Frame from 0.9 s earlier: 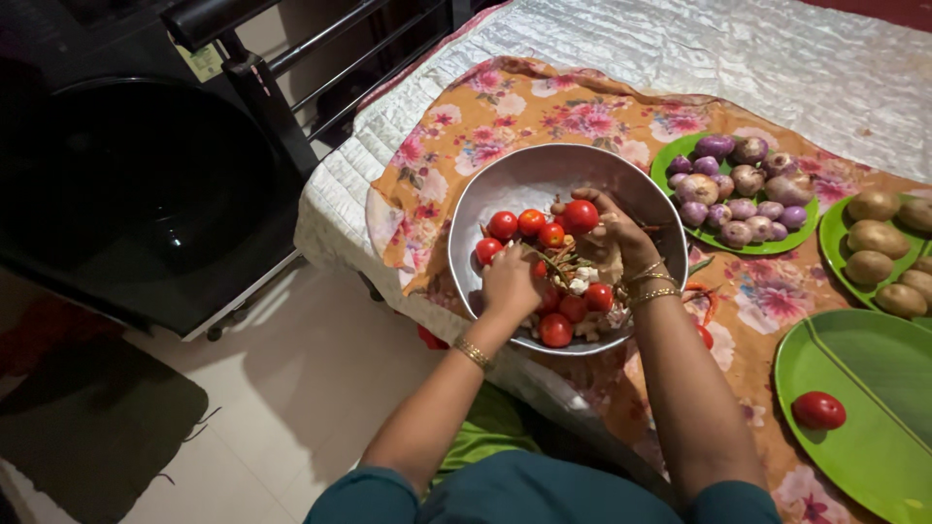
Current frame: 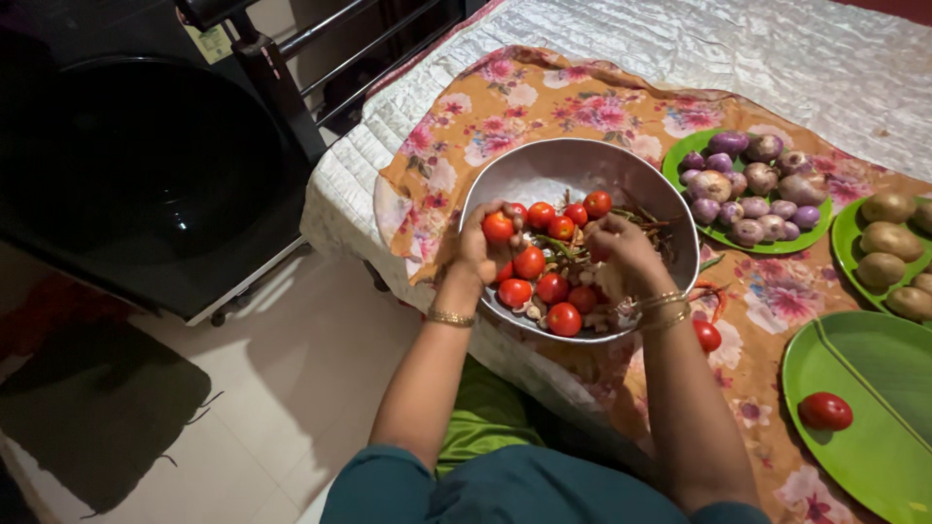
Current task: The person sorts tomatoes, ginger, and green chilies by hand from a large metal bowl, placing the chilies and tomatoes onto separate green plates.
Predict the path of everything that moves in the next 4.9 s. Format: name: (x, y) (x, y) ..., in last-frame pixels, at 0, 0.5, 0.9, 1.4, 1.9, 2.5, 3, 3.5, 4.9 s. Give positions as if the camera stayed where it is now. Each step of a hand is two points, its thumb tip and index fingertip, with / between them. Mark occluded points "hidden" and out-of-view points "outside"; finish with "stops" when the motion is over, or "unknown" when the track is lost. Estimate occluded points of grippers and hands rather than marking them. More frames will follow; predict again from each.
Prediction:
red tomato: hidden hidden hidden hidden hidden hidden (560, 226) hidden (592, 243)
orange-red tomato: (498, 227) (501, 259) (502, 280) (498, 274) (495, 268) (478, 261) (503, 283) hidden hidden
red tomato: hidden hidden hidden (572, 268) (491, 228) (462, 229) (505, 242) hidden hidden
pale ginger piece: hidden hidden hidden (589, 320) (584, 303) (578, 287) (578, 298) (567, 294) hidden
left hand: (497, 203)/(505, 215) (490, 208)/(477, 240) (521, 235)/(529, 229) (579, 302)/(571, 238) (484, 215)/(492, 205) (441, 213)/(479, 220) (501, 233)/(506, 229) (555, 241)/(541, 220) (577, 273)/(585, 251)
right hand: (595, 228)/(591, 230) (542, 296)/(550, 287) (547, 301)/(547, 279) (600, 251)/(566, 252) (595, 261)/(612, 262) (507, 293)/(524, 289) (583, 215)/(553, 233) (581, 220)/(570, 223) (605, 274)/(601, 237)

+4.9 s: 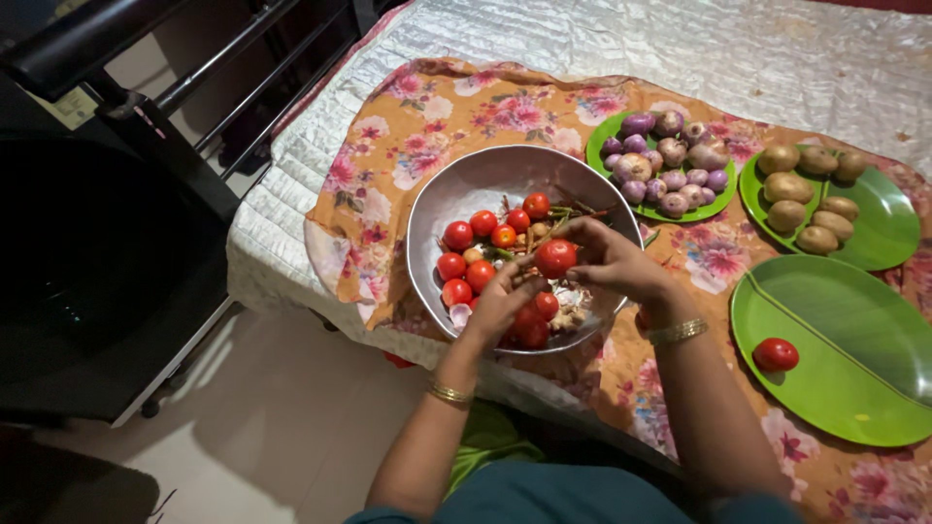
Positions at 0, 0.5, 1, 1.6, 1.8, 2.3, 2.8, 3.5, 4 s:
red tomato: (555, 258) (535, 257) (587, 261) (741, 265) (750, 309) (854, 379) (880, 367) stops
red tomato: (659, 314) (659, 314) (659, 314) (659, 314) (659, 314) (659, 314) (659, 312) (702, 317) (692, 314)
red tomato: hidden hidden hidden hidden hidden hidden (540, 319) (523, 274) (534, 266)
pale ginger piece: hidden (580, 309) (582, 307) (698, 302) (719, 347) hidden hidden (676, 377) (670, 362)
left hand: (540, 281)/(542, 256) (543, 276)/(531, 254) (526, 271)/(530, 262) (549, 320)/(547, 303) (549, 311)/(549, 288) (557, 313)/(552, 272) (545, 333)/(529, 301) (501, 249)/(528, 253) (526, 262)/(533, 249)
right hand: (568, 278)/(556, 241) (556, 276)/(544, 239) (585, 239)/(580, 241) (767, 248)/(746, 249) (767, 291)/(742, 295) (875, 356)/(886, 374) (645, 322)/(677, 298) (724, 304)/(673, 313) (700, 308)/(686, 295)

